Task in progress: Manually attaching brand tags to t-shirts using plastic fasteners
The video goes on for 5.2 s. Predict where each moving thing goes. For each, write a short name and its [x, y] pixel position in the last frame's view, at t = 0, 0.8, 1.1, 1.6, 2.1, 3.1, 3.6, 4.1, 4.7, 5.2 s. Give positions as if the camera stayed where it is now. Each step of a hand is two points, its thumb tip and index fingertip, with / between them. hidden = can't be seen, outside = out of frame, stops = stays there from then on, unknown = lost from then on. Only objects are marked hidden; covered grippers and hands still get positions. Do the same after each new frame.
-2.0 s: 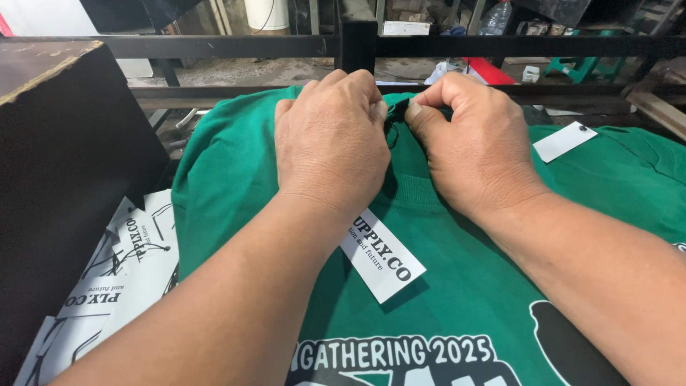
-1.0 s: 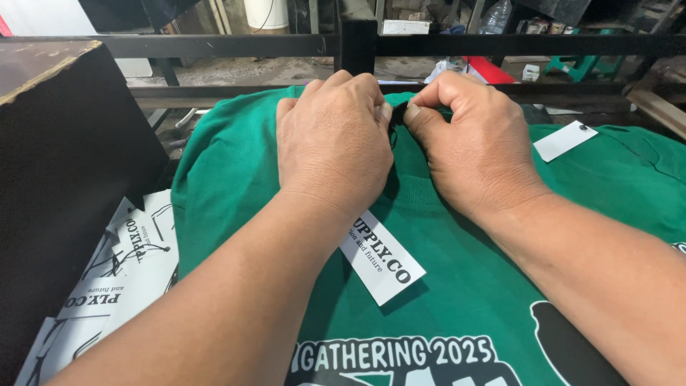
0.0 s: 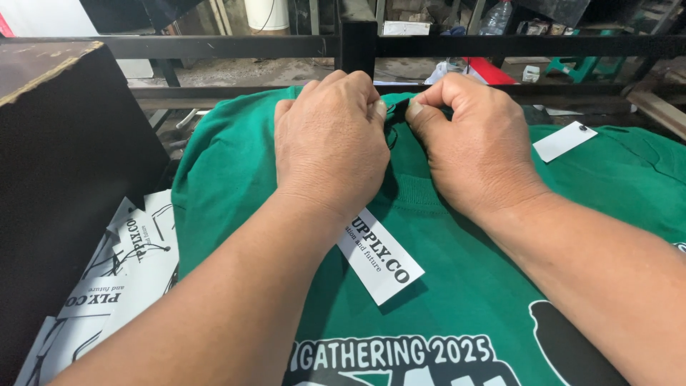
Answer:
white brand tag with black string fastener: [376, 254] [376, 255] [377, 255] [378, 255] [377, 255] [377, 254] [377, 254] [377, 254] [376, 254] [389, 243]
left hand: [375, 106]/[371, 124] [379, 106]/[372, 121] [379, 104]/[373, 121] [378, 103]/[371, 124] [378, 104]/[373, 123] [380, 106]/[374, 122] [377, 104]/[375, 120] [384, 105]/[378, 120] [378, 106]/[377, 115] [380, 103]/[384, 116]

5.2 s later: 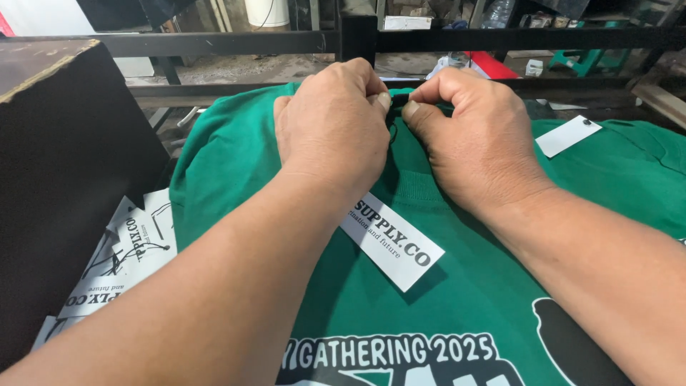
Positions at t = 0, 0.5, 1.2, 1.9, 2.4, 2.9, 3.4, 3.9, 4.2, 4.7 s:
white brand tag with black string fastener: [389, 240] [396, 237] [394, 232] [383, 233] [393, 235] [413, 226] [386, 216] [387, 216] [389, 219] [394, 225]
left hand: [380, 99]/[384, 112] [385, 98]/[391, 113] [390, 94]/[394, 108] [359, 97]/[378, 98] [384, 91]/[386, 108] [388, 90]/[388, 103] [387, 107]/[376, 110] [390, 87]/[383, 106] [393, 90]/[389, 106] [384, 104]/[402, 110]
right hand: [411, 108]/[409, 113] [411, 109]/[411, 112] [409, 111]/[413, 113] [423, 115]/[412, 108] [417, 108]/[414, 114] [416, 107]/[411, 114] [413, 107]/[410, 110] [418, 106]/[411, 108] stops

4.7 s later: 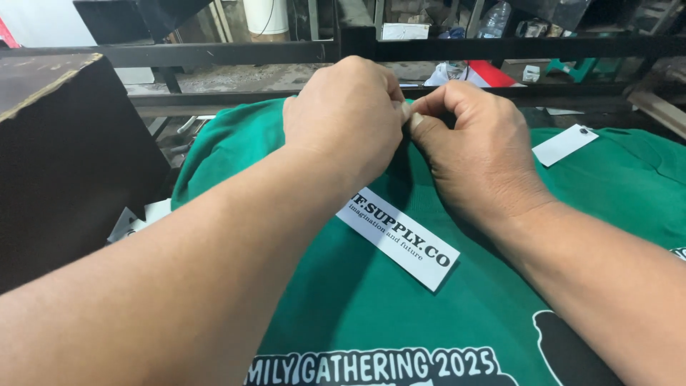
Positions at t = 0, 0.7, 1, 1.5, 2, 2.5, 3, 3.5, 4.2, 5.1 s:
white brand tag with black string fastener: [394, 236] [401, 237] [384, 225] [394, 233] [401, 238] [395, 232] [398, 235] [403, 239] [403, 244] [412, 255]
left hand: [384, 117]/[401, 123] [393, 117]/[393, 120] [374, 73]/[377, 95] [385, 109]/[379, 123] [387, 110]/[386, 127] [388, 111]/[380, 121] [388, 117]/[378, 127] [386, 113]/[384, 119] [375, 119]/[399, 119] [393, 118]/[393, 125]

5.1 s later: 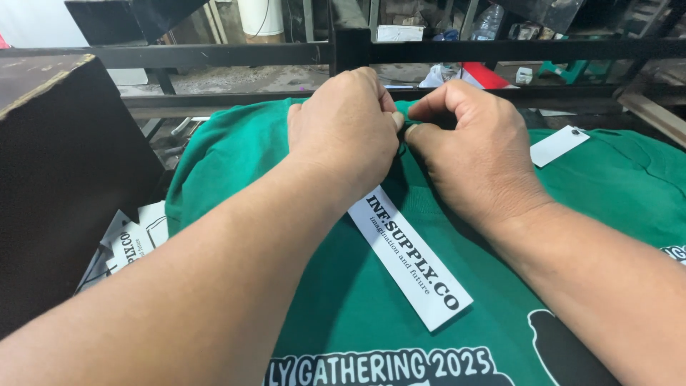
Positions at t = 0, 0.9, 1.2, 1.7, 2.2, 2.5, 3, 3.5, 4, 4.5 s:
left hand: [388, 119]/[388, 126] [375, 114]/[377, 122] [377, 110]/[373, 123] [377, 109]/[375, 120] [363, 116]/[379, 104] [348, 121]/[360, 132] [342, 127]/[368, 131] [344, 136]/[359, 121] [395, 105]/[374, 119] [381, 105]/[374, 117]
right hand: [417, 133]/[411, 124] [414, 113]/[416, 128] [409, 115]/[410, 122] [403, 109]/[397, 121] [389, 108]/[392, 122] [397, 113]/[393, 124] [420, 107]/[408, 113] [411, 121]/[405, 125] stops

